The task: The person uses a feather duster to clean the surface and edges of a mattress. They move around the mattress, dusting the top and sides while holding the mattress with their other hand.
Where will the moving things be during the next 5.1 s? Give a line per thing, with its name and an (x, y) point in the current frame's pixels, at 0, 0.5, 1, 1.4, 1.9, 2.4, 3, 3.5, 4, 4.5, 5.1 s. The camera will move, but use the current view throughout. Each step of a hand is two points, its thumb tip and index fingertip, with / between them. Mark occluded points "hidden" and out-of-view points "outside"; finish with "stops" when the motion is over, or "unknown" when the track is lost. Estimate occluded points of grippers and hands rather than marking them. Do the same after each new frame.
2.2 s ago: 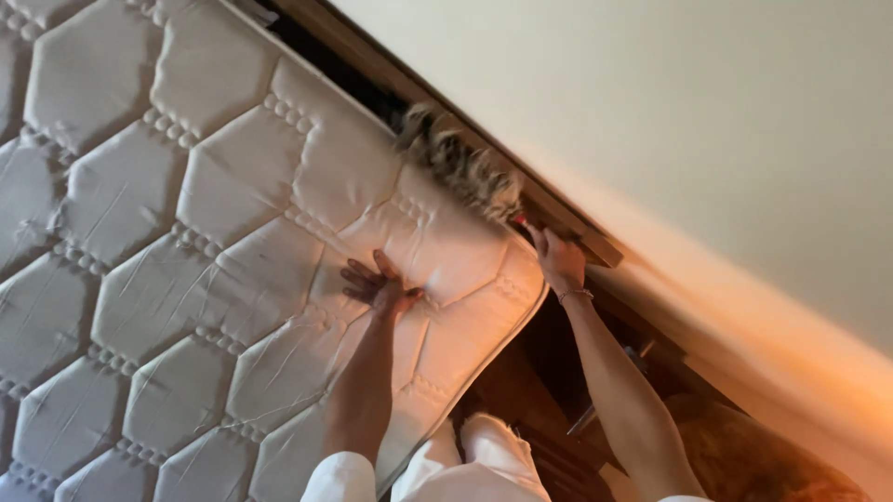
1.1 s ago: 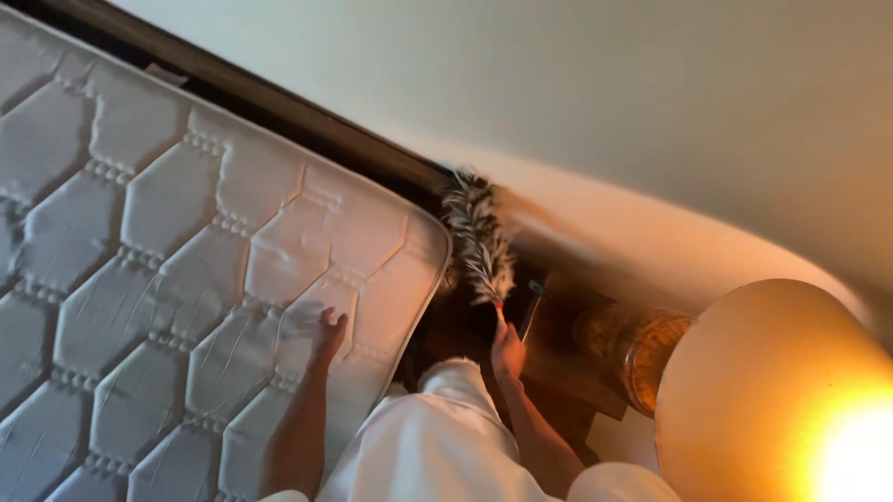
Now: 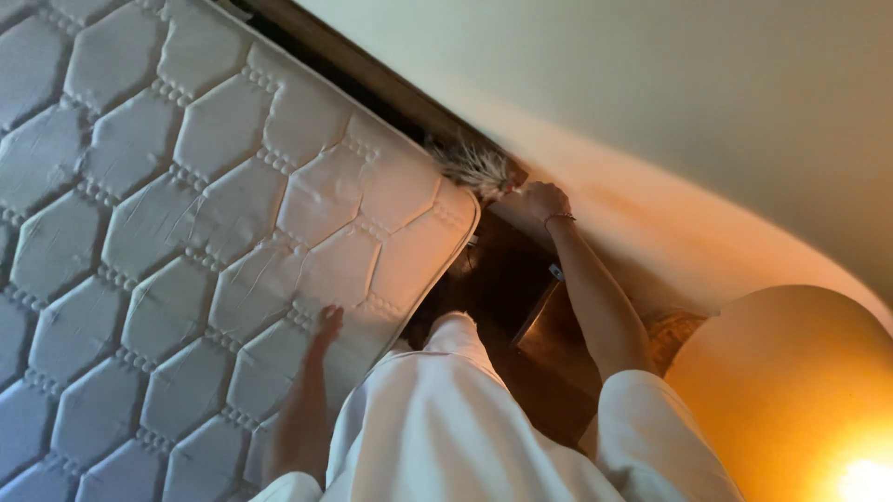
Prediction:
feather duster: (477, 170) (429, 139) (300, 322) (358, 232) (262, 289) (237, 284) (212, 227) (165, 320) (335, 99) (143, 339) (304, 77)
left hand: (334, 292)/(342, 298) (336, 316)/(327, 316) (328, 376)/(323, 378) (295, 387)/(293, 386) (260, 428)/(260, 427) (250, 426)/(251, 427) (276, 361)/(274, 363) (275, 354)/(274, 356) (276, 344)/(275, 345) (282, 341)/(281, 342) (270, 345)/(268, 347)
right hand: (525, 193)/(526, 197) (496, 192)/(502, 204) (393, 324)/(393, 322) (443, 285)/(448, 289) (356, 354)/(359, 352) (346, 301)/(347, 304) (318, 287)/(314, 285) (269, 298)/(281, 297) (384, 171)/(391, 179) (259, 321)/(266, 322) (351, 146)/(350, 136)

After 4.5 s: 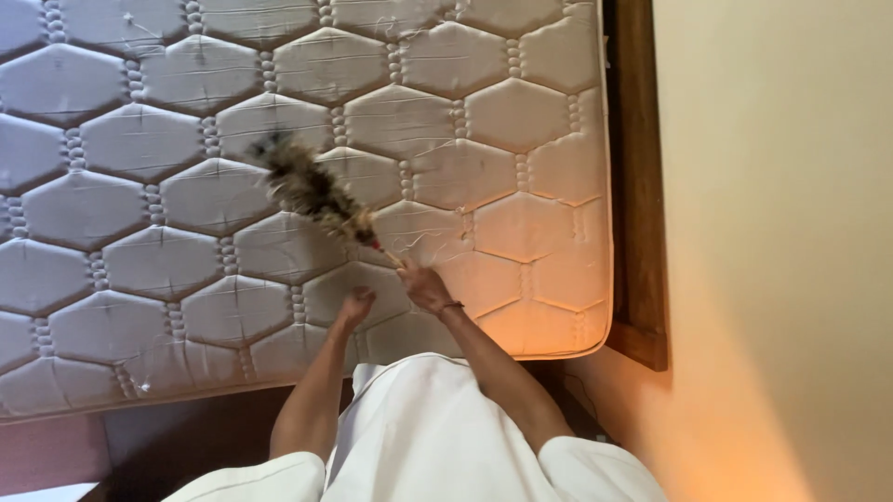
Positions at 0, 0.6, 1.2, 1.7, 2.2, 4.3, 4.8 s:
feather duster: (321, 197) (611, 151) (321, 146) (601, 89) (307, 91) (506, 166) (511, 181)
left hand: (380, 285)/(372, 281) (368, 277)/(359, 273) (386, 239)/(372, 238) (407, 218)/(360, 224) (396, 180)/(393, 160) (376, 226)/(375, 193) (325, 273)/(321, 275)
right hand: (404, 271)/(403, 273) (584, 223)/(589, 214) (402, 219)/(410, 224) (562, 180)/(554, 189) (395, 148)/(405, 165) (497, 259)/(497, 253) (515, 286)/(514, 288)

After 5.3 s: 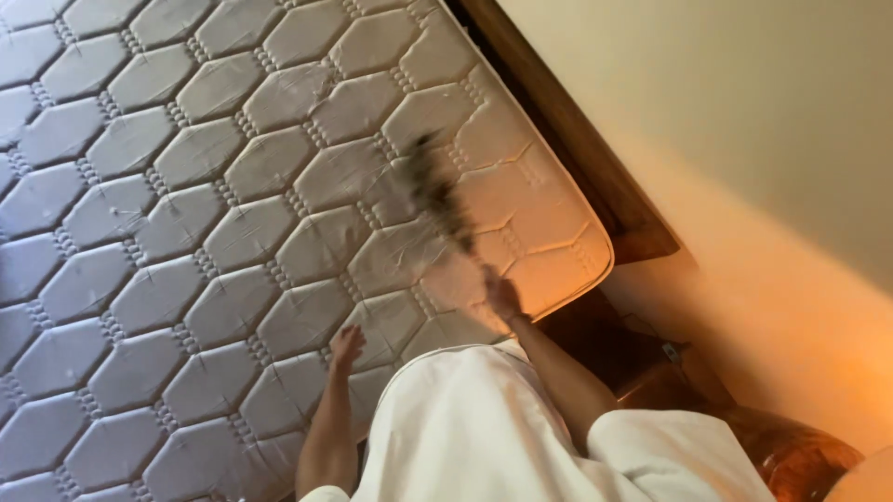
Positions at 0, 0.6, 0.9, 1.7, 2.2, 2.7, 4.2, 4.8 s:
feather duster: (440, 197) (493, 212) (555, 210) (605, 261) (439, 269) (584, 301) (517, 365) (488, 385)
left hand: (360, 316)/(356, 319) (372, 348)/(360, 347) (368, 356)/(359, 355) (373, 340)/(368, 335) (366, 361)/(363, 355) (354, 393)/(350, 389) (405, 475)/(395, 470) (413, 474)/(404, 469)
right hand: (488, 277)/(484, 273) (528, 300)/(526, 288) (558, 305)/(558, 293) (588, 330)/(583, 336) (501, 345)/(502, 345) (567, 385)/(563, 391) (585, 432)/(586, 431) (560, 444)/(560, 442)

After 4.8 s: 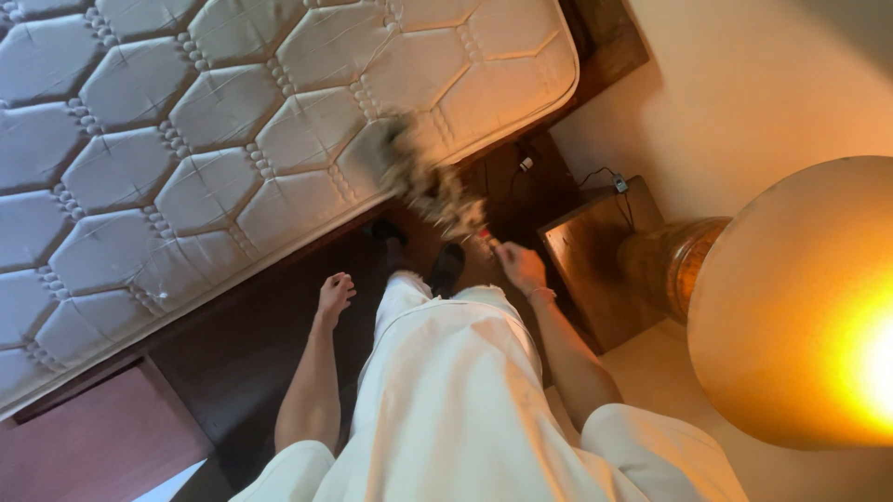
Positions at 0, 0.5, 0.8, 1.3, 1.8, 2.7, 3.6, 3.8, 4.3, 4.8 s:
feather duster: (434, 187) (533, 158) (585, 142) (370, 260) (563, 134) (595, 137) (564, 109) (567, 109) (294, 213) (566, 79)
left hand: (350, 272)/(344, 275) (339, 284)/(333, 285) (346, 284)/(339, 284) (347, 286)/(341, 286) (339, 299)/(333, 300) (336, 292)/(326, 293) (336, 289)/(328, 291) (340, 296)/(332, 297) (320, 257)/(313, 261) (282, 222)/(282, 227)
right hand: (501, 247)/(501, 251) (568, 239)/(565, 246) (574, 227)/(565, 235) (455, 265)/(454, 269) (548, 211)/(539, 217) (575, 200)/(570, 205) (552, 196)/(546, 197) (550, 194)/(545, 199) (392, 213)/(401, 219) (533, 146)/(532, 154)

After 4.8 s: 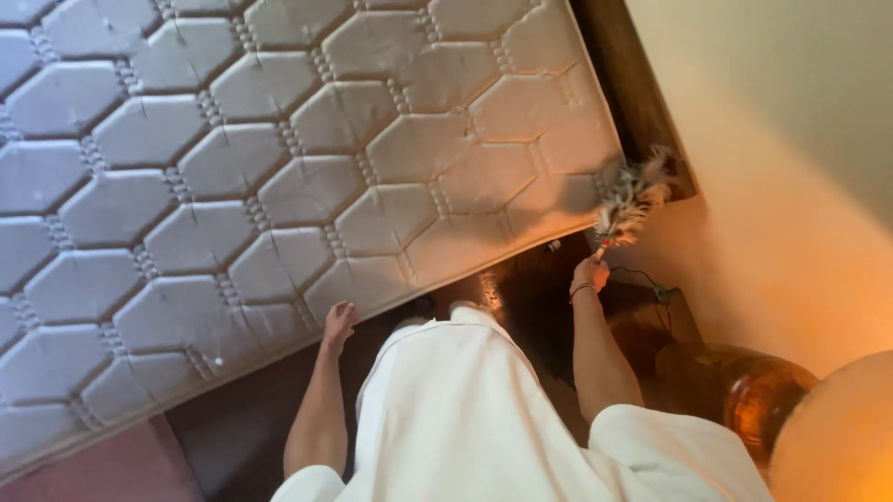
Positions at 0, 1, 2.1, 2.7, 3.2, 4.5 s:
feather duster: (629, 201) (504, 121) (473, 40) (313, 54) outside (436, 13)
left hand: (352, 302)/(346, 303) (331, 281)/(330, 288) (346, 259)/(343, 268) (372, 185)/(357, 195) (377, 189)/(356, 195) (374, 289)/(369, 296)
right hand: (593, 254)/(589, 259) (534, 205)/(530, 209) (520, 122)/(511, 125) (407, 110)/(399, 109) (497, 29)/(495, 40) (482, 98)/(475, 107)

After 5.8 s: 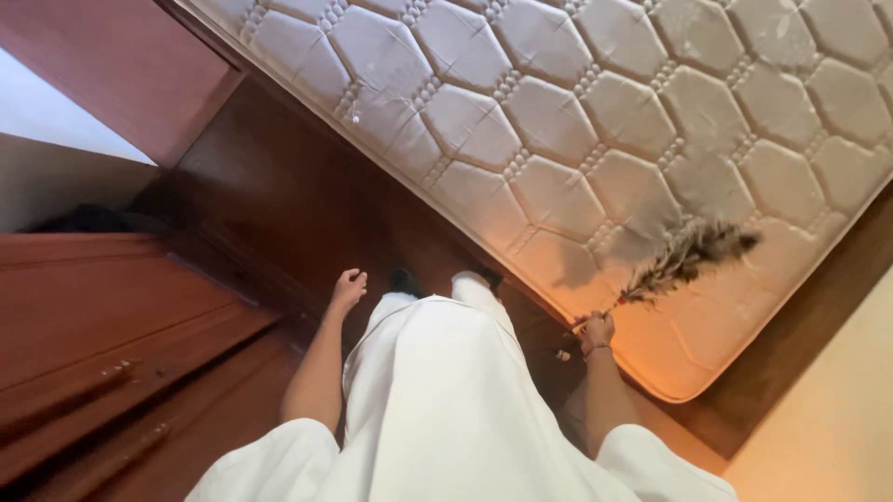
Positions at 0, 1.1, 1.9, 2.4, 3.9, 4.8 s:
feather duster: (681, 262) (575, 263) (387, 205) (533, 297) (645, 291) (539, 195)
left hand: (367, 270)/(358, 268) (364, 295)/(359, 294) (359, 301)/(354, 299) (366, 287)/(361, 284) (364, 289)/(360, 285) (345, 307)/(340, 304)
right hand: (590, 308)/(592, 305) (559, 360)/(556, 358) (448, 246)/(450, 247) (575, 367)/(572, 379) (578, 330)/(574, 325) (517, 290)/(511, 291)

